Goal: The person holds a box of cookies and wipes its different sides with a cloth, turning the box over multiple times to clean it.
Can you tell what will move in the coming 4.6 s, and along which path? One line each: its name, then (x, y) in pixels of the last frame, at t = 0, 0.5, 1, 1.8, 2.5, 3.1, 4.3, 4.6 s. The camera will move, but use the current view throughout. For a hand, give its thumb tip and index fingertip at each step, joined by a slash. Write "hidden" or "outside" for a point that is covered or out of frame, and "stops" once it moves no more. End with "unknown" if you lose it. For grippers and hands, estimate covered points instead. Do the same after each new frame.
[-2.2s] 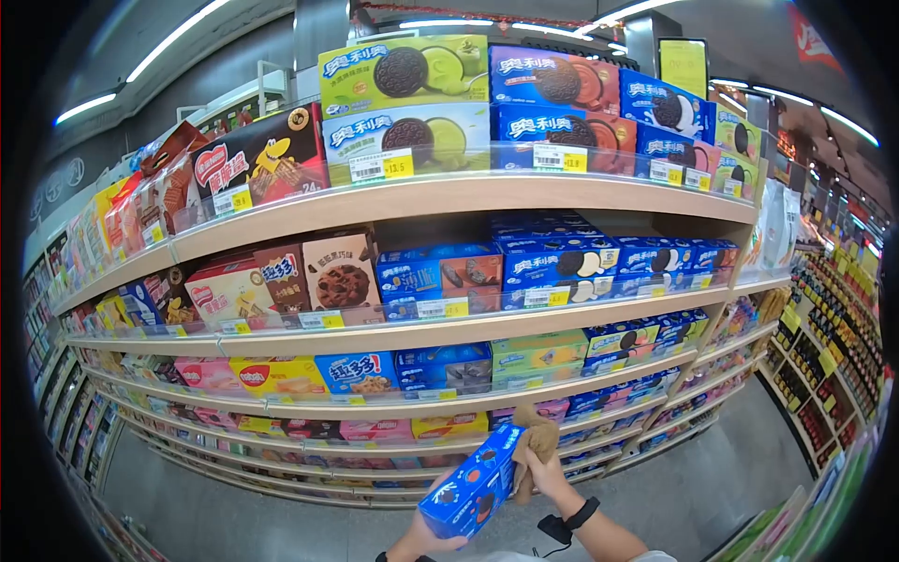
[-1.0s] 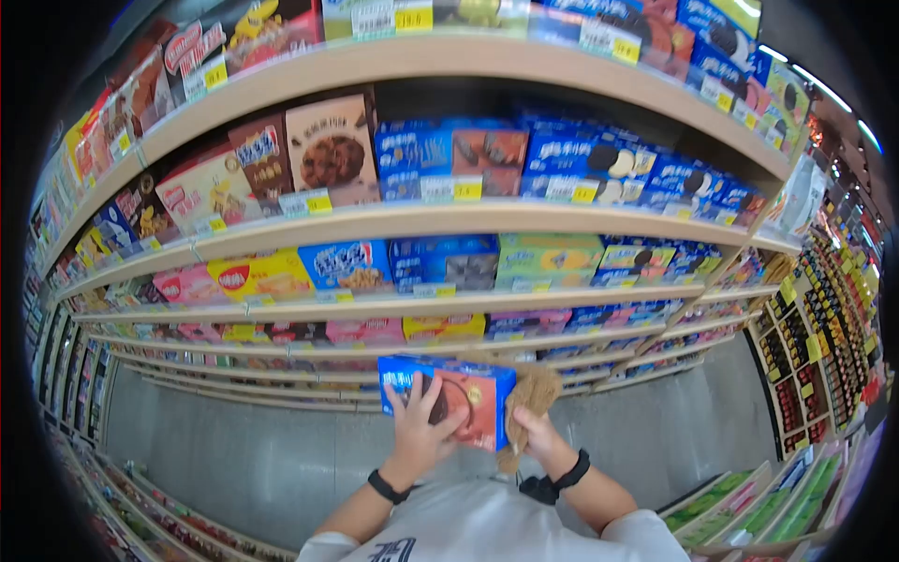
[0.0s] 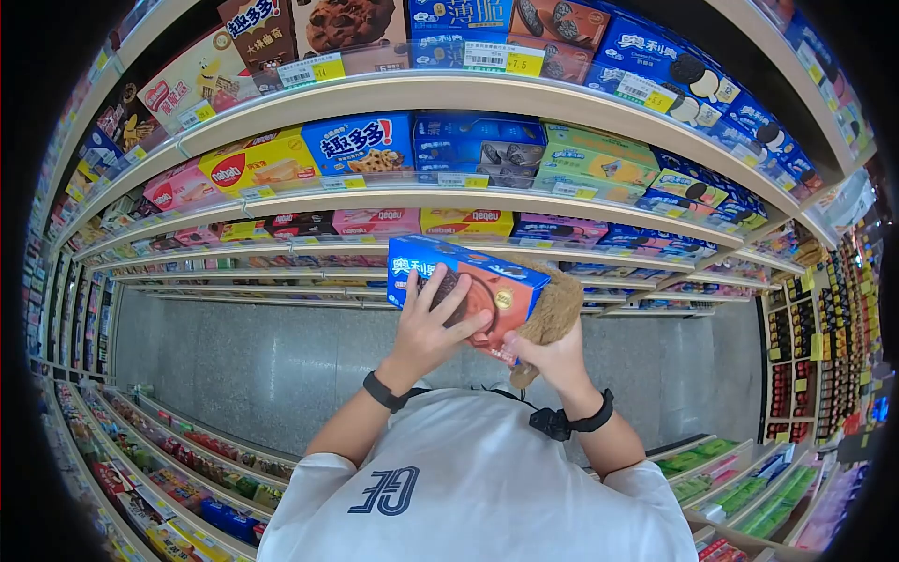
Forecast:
brown cloth: (551, 319) (574, 311) (573, 269) (519, 269) (543, 279) (561, 287) (551, 287) (558, 280)
left hand: (470, 334)/(487, 316) (416, 308)/(407, 270) (441, 326)/(420, 274) (455, 335)/(430, 289) (455, 332)/(427, 284) (437, 329)/(414, 279) (447, 339)/(423, 285) (452, 341)/(427, 286)
right hand: (505, 341)/(539, 283) (550, 325)/(552, 284) (545, 283)/(579, 250) (496, 322)/(491, 270) unknown

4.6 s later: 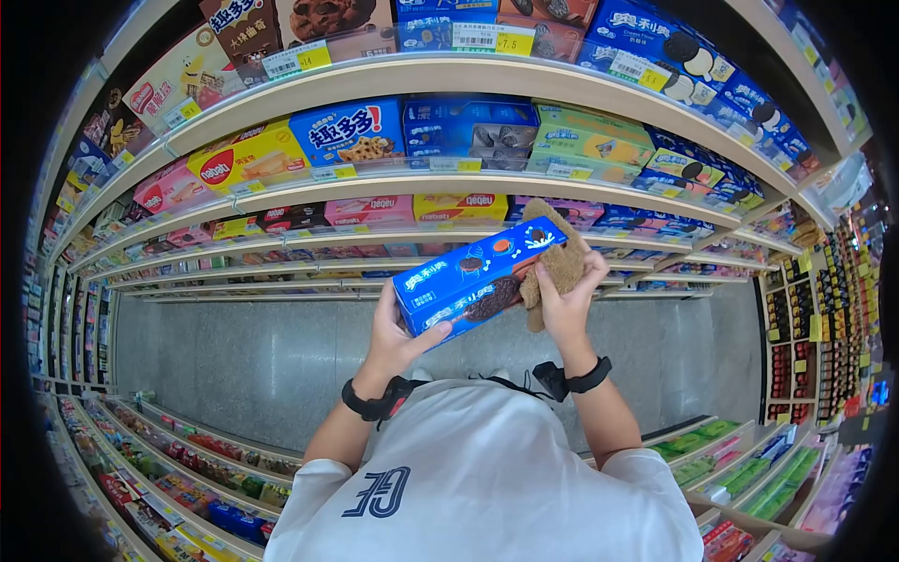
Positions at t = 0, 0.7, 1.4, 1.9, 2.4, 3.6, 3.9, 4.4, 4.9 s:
blue and brown Oreo box: (479, 274) (484, 275) (488, 272) (489, 270) (489, 273) (497, 280) (498, 280) (493, 294) (480, 304)
brown cloth: (556, 261) (548, 270) (556, 273) (553, 271) (553, 271) (554, 277) (554, 279) (555, 281) (506, 310)
left hand: (450, 328)/(423, 272) (457, 329)/(429, 273) (460, 326)/(432, 271) (461, 326)/(433, 270) (462, 329)/(434, 276) (468, 336)/(439, 290) (474, 338)/(446, 291) (472, 346)/(448, 296) (477, 343)/(461, 300)
right hand: (539, 267)/(571, 246) (544, 265)/(576, 239) (545, 263)/(585, 237) (542, 268)/(580, 243) (541, 273)/(581, 247) (543, 281)/(575, 261) (526, 296)/(548, 277) (495, 324)/(519, 270) (461, 354)/(482, 303)

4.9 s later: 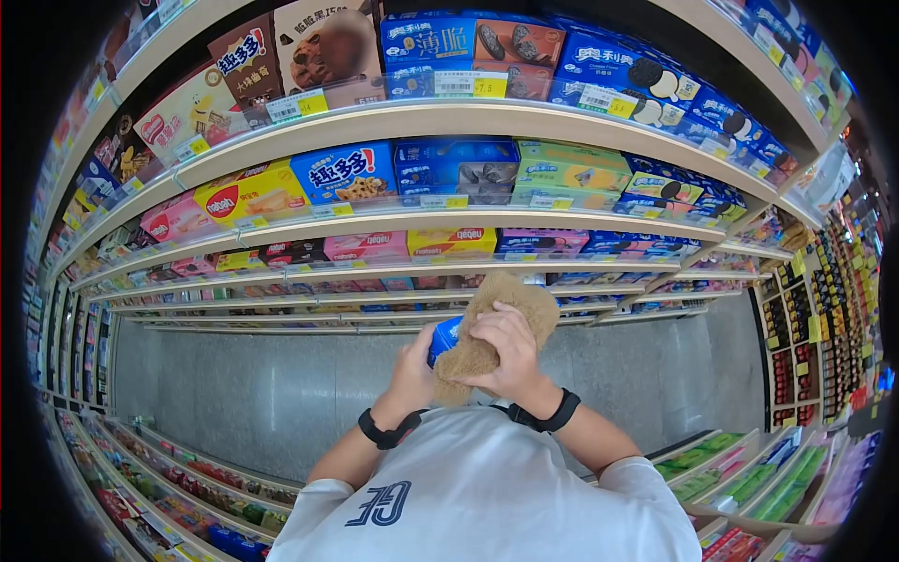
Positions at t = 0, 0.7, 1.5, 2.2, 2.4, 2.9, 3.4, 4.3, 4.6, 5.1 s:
blue and brown Oreo box: (469, 330) (482, 314) (481, 318) (481, 312) (481, 311) (474, 298) (439, 310) (376, 312) (389, 313) (481, 302)
brown cloth: (492, 333) (530, 333) (527, 338) (526, 332) (526, 332) (526, 298) (490, 295) (450, 308) (461, 305) (506, 345)
left hand: (468, 366)/(451, 327) (461, 364)/(437, 319) (455, 364)/(432, 320) (456, 359)/(434, 317) (458, 357)/(434, 316) (459, 341)/(432, 302) (417, 348)/(393, 309) (333, 347)/(320, 314) (362, 357)/(334, 308) (450, 353)/(431, 312)
right hand: (452, 375)/(469, 327) (528, 321)/(553, 283) (524, 327)/(544, 294) (522, 324)/(544, 291) (522, 324)/(543, 290) (522, 294)/(551, 278) (459, 341)/(481, 287) (448, 296)/(441, 289) (455, 300)/(459, 278) (490, 363)/(516, 319)

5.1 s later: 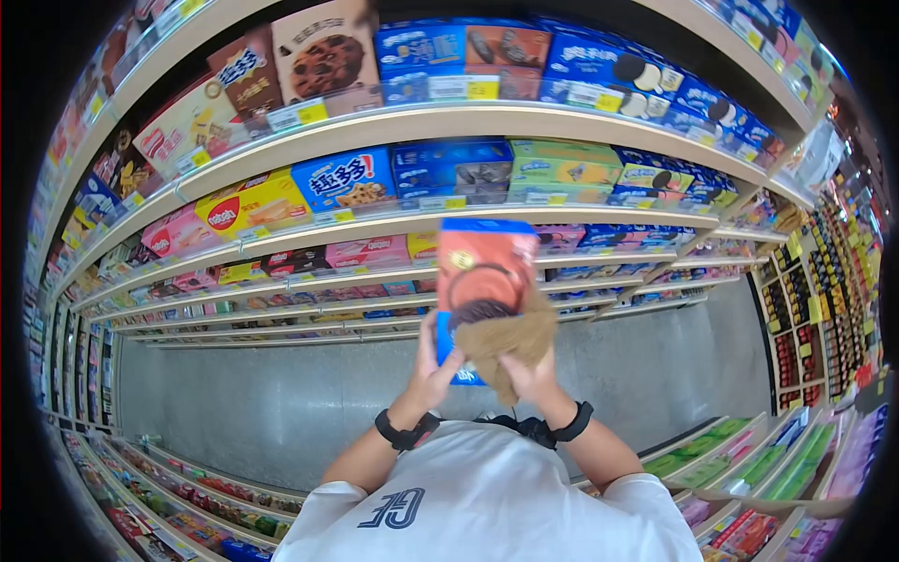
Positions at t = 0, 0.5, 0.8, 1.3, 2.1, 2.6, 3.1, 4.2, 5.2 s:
blue and brown Oreo box: (485, 296) (544, 338) (455, 299) (403, 313) (302, 316) (321, 319) (443, 325) (399, 332) (360, 336)
brown cloth: (511, 337) (580, 316) (518, 382) (482, 390) (337, 326) (347, 307) (513, 296) (433, 313) (393, 311)
left hand: (457, 348)/(437, 310) (522, 377)/(500, 335) (461, 346)/(435, 316) (427, 370)/(395, 328) (289, 369)/(276, 324) (315, 372)/(306, 322) (423, 374)/(415, 321) (391, 379)/(381, 325) unknown
right hand: (497, 356)/(519, 312) (574, 330)/(578, 298) (519, 403)/(524, 328) (470, 399)/(469, 343) (319, 327)/(336, 301) (330, 312)/(366, 277) (494, 304)/(523, 263) (432, 333)/(435, 273) (389, 334)/(394, 272)

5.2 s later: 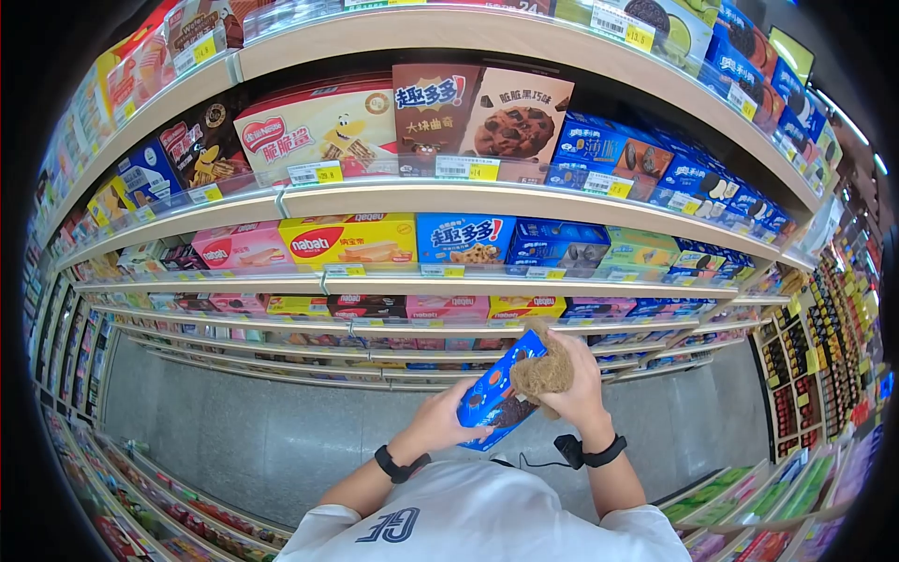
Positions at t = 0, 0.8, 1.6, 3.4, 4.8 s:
blue and brown Oreo box: (506, 389) (518, 396) (517, 386) (539, 375) (540, 384)
brown cloth: (542, 368) (555, 378) (554, 366) (559, 419) (592, 384)
right hand: (530, 388)/(552, 335) (538, 395)/(566, 344) (522, 412)/(542, 359) (532, 418)/(537, 390) (566, 398)/(571, 369)

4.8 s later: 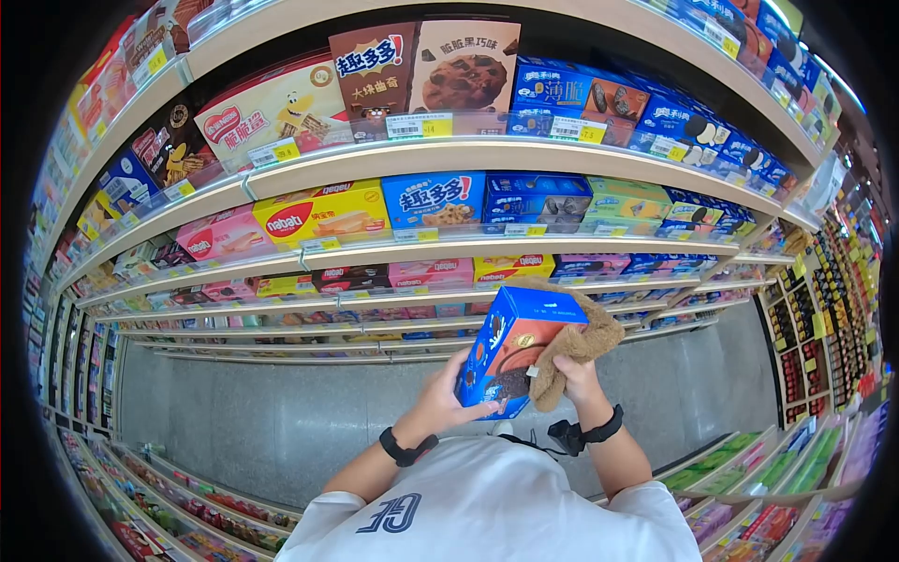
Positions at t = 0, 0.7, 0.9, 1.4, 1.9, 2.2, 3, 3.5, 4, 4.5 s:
blue and brown Oreo box: (518, 347) (470, 339) (463, 343) (458, 360) (454, 375) (457, 374) (466, 373) (468, 361) (472, 357) (473, 340)
brown cloth: (576, 346) (524, 383) (521, 378) (520, 375) (515, 376) (519, 379) (527, 379) (529, 357) (552, 360) (549, 361)
left hand: (497, 406)/(478, 348) (472, 379)/(446, 332) (454, 378)/(425, 336) (439, 387)/(396, 334) (438, 395)/(401, 336) (442, 396)/(408, 339) (444, 403)/(413, 336) (454, 399)/(432, 337) (452, 407)/(428, 357) (425, 356)/(397, 318)
right hand: (548, 361)/(553, 329) (500, 390)/(519, 342) (499, 388)/(520, 344) (507, 387)/(520, 349) (509, 386)/(517, 354) (511, 387)/(519, 356) (518, 383)/(528, 355) (532, 372)/(533, 352) (552, 347)/(541, 337) (544, 351)/(540, 337)

